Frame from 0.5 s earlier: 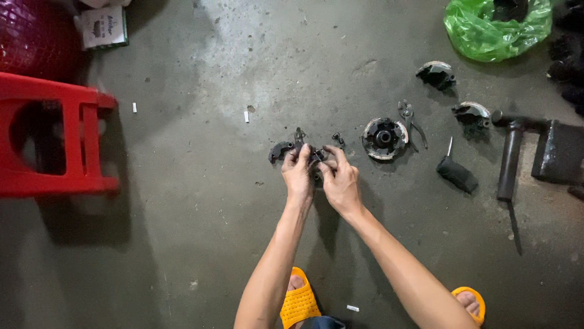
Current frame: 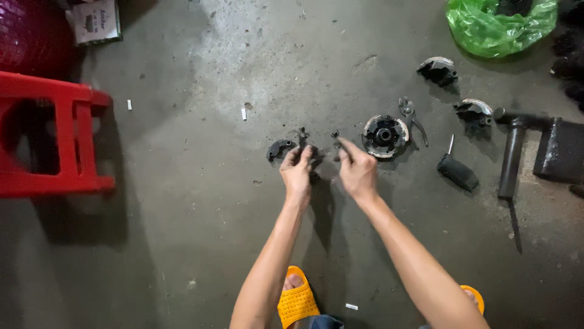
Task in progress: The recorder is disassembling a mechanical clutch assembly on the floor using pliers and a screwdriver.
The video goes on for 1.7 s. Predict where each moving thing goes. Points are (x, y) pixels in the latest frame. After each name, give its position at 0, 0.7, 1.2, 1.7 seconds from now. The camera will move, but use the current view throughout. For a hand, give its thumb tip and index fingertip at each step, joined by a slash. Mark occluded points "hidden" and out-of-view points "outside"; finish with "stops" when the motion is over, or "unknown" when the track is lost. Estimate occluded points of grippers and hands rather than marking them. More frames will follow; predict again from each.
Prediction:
black curved clutch shoe: (308, 155) (265, 140) (269, 152) (258, 154)
black curved clutch shoe: (314, 177) (314, 177) (302, 173) (290, 149)
thin metal rod: (339, 160) (360, 183) (350, 183) (350, 183)
left hand: (308, 148)/(307, 147) (277, 143)/(272, 137) (283, 156)/(270, 134) (266, 151)/(260, 139)
right hand: (339, 150)/(338, 136) (342, 181)/(348, 174) (311, 175)/(301, 165) (293, 146)/(281, 139)

